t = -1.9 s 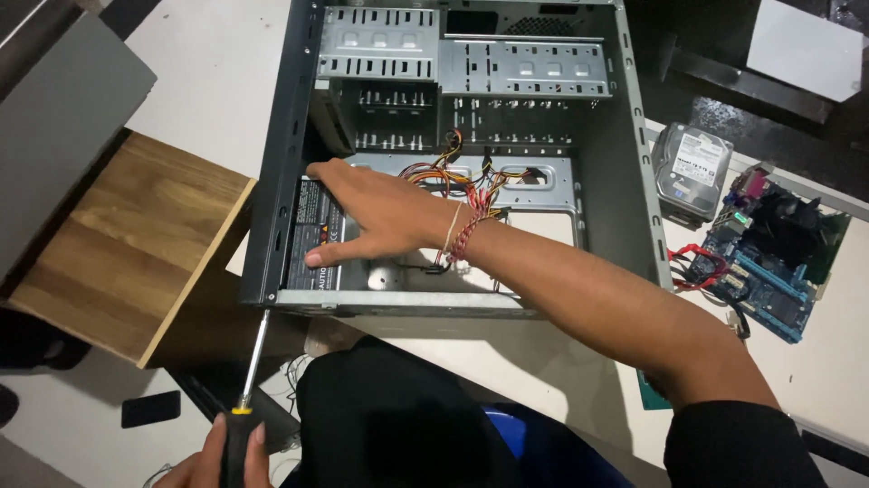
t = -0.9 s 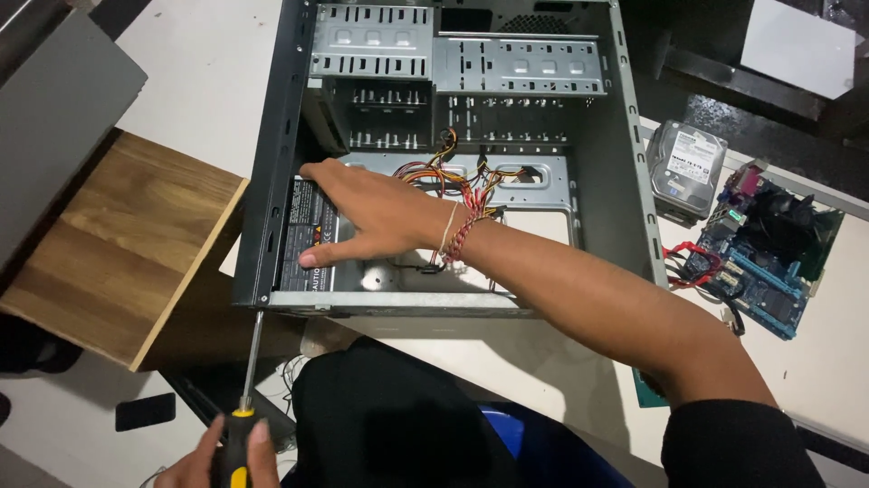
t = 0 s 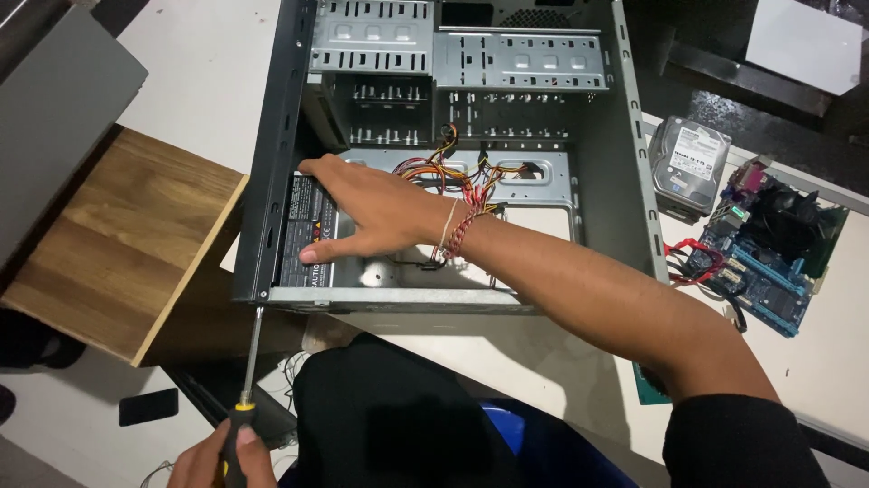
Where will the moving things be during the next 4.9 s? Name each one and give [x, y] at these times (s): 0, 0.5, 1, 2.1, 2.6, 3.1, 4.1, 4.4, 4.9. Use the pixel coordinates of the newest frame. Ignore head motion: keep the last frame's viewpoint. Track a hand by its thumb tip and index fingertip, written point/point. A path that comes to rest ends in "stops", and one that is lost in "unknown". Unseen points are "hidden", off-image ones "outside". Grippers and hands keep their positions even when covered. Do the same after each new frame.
left hand: [247, 422]/[245, 424] [266, 416]/[229, 408] [252, 423]/[221, 401] [256, 419]/[226, 412] [270, 417]/[252, 409] [262, 430]/[250, 396] [245, 408]/[250, 408] [251, 406]/[234, 397] [243, 414]/[245, 393]
right hand: [304, 259]/[301, 165] [305, 259]/[301, 165] [336, 289]/[299, 164] stops

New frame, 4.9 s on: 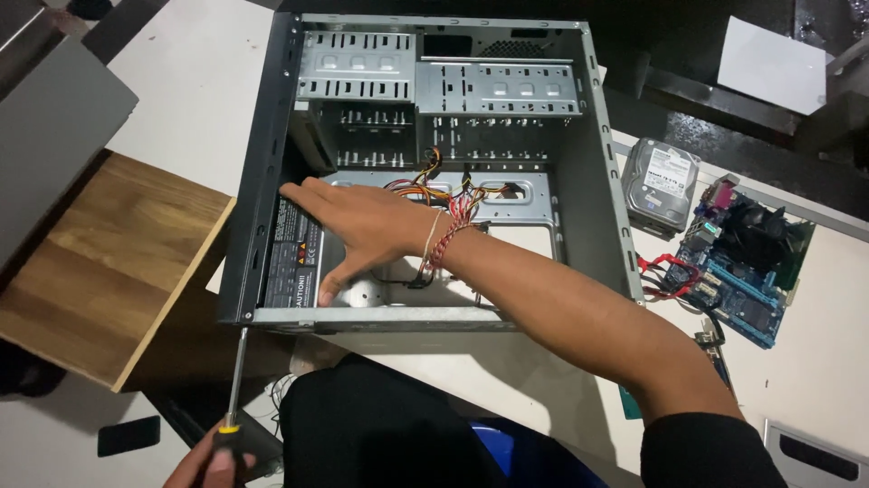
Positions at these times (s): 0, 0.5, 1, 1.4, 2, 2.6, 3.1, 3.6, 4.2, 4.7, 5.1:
screwdriver with black and yellow handle: [230, 428] [224, 427] [224, 428] [229, 425] [223, 420] [224, 420] [227, 424] [230, 437] [251, 446] [238, 447] [244, 448]
left hand: [231, 439]/[232, 418] [235, 433]/[213, 416] [220, 453]/[226, 401] [232, 450]/[221, 411] [237, 452]/[213, 422] [230, 430]/[224, 423] [245, 439]/[235, 434] [237, 442]/[215, 435] [253, 450]/[241, 444] [245, 459]/[239, 442] [247, 463]/[243, 440]
right hand: [322, 308]/[284, 186] [324, 306]/[285, 188] [324, 309]/[286, 190] [324, 306]/[288, 185] [324, 307]/[284, 188] [323, 305]/[286, 186] [325, 299]/[295, 215] [659, 359]/[662, 355] [578, 346]/[586, 338] [587, 346]/[591, 342] [590, 341]/[593, 342]

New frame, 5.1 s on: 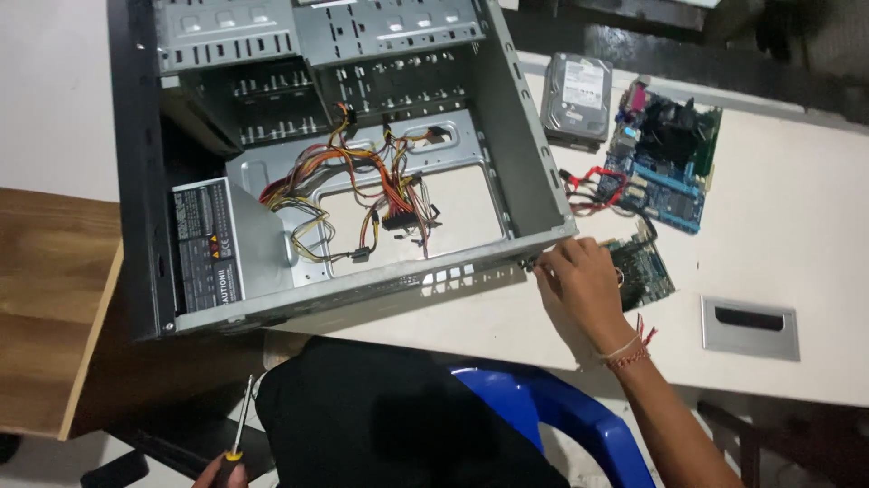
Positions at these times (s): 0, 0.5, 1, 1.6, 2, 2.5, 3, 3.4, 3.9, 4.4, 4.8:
screwdriver with black and yellow handle: [234, 454] [302, 454] [412, 430] [409, 412] [403, 408] [401, 401] [382, 413] [368, 405] [355, 415] [314, 408] [311, 399]
small metal screw: hidden hidden hidden [468, 305] [460, 312] [448, 316] [401, 343] [379, 329] [340, 350] [296, 345] [299, 331]
left hand: [241, 466]/[231, 447] [313, 463]/[300, 441] [416, 450]/[409, 409] [422, 431]/[413, 386] [413, 424]/[406, 381] [409, 409]/[404, 373] [390, 420]/[387, 387] [380, 412]/[377, 382] [372, 417]/[357, 399] [325, 416]/[325, 398] [325, 407]/[319, 392]
right hand: [539, 266]/[541, 267] [505, 335]/[509, 329] [415, 312]/[411, 309] [468, 302]/[469, 302] [467, 306]/[464, 304] [452, 314]/[445, 312] [404, 342]/[392, 339] [369, 334]/[359, 328] [347, 376]/[335, 350] [171, 265]/[184, 168] [178, 265]/[194, 184]

